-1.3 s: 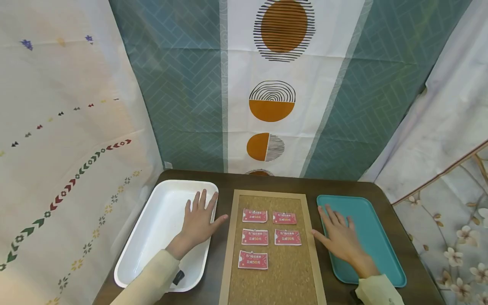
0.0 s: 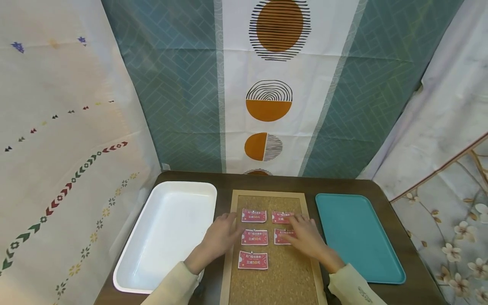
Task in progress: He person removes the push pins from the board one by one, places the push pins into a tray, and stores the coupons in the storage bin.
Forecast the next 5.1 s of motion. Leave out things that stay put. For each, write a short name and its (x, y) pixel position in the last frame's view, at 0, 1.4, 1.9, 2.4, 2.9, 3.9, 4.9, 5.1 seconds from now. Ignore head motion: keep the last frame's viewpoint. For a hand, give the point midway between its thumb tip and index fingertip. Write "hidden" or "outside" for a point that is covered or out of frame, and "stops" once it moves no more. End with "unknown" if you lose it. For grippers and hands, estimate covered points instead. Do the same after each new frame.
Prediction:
left hand: (238, 222) (244, 248) (242, 252) stops
right hand: (280, 228) (251, 246) (249, 253) (250, 253) (250, 254) (251, 254) (252, 251) (254, 250)

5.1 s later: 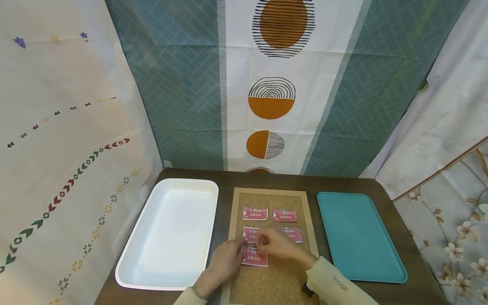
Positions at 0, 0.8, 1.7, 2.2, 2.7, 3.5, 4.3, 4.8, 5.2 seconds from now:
pink coupon: (254, 257) (245, 241) (239, 233) (232, 229) (227, 225) (217, 216) (205, 212) (199, 215) (198, 219)
small push pin: (258, 249) (268, 242) (278, 237) (287, 234) (294, 231) (305, 229) (318, 228) (324, 229) (331, 229)
left hand: (244, 250) (236, 235) (230, 228) (222, 225) (215, 221) (207, 214) (194, 211) (189, 215) (187, 219)
right hand: (255, 248) (265, 241) (276, 234) (284, 234) (292, 232) (304, 229) (316, 227) (323, 227) (329, 227)

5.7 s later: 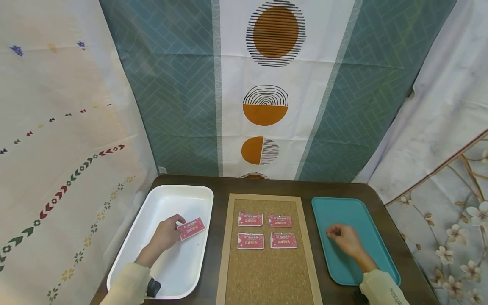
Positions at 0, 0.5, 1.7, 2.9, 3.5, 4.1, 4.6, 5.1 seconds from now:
left hand: (180, 228) (180, 231) (195, 216) (220, 218) (230, 222) (236, 229) (238, 233) (240, 234)
right hand: (327, 235) (326, 236) (295, 223) (265, 225) (258, 230) (251, 234) stops

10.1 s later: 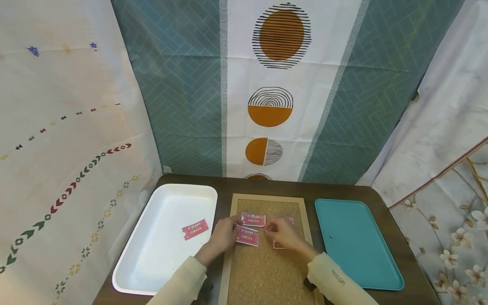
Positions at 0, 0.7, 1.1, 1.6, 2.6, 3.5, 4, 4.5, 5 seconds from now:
pink coupon: (246, 236) (243, 230) (239, 227) (236, 223) (220, 217) (209, 217) (203, 219) (197, 220) (195, 228)
small push pin: (266, 234) (276, 232) (281, 231) (287, 231) (300, 229) (311, 229) (317, 229) (325, 231) (328, 234)
left hand: (238, 227) (235, 222) (230, 219) (228, 215) (211, 210) (198, 212) (192, 215) (185, 216) (183, 221)
right hand: (264, 232) (273, 231) (278, 230) (284, 229) (298, 228) (310, 228) (316, 228) (324, 230) (328, 235)

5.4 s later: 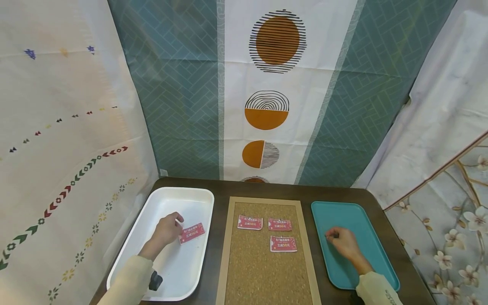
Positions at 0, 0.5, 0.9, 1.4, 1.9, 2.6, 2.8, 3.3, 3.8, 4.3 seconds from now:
left hand: (178, 226) (185, 218) (193, 213) (206, 209) (213, 209) (220, 209) (224, 211) (230, 215) (235, 218) (236, 216)
right hand: (326, 238) (319, 229) (304, 226) (290, 225) (278, 222) (268, 221) (266, 221) (262, 221) (256, 220) (252, 220)

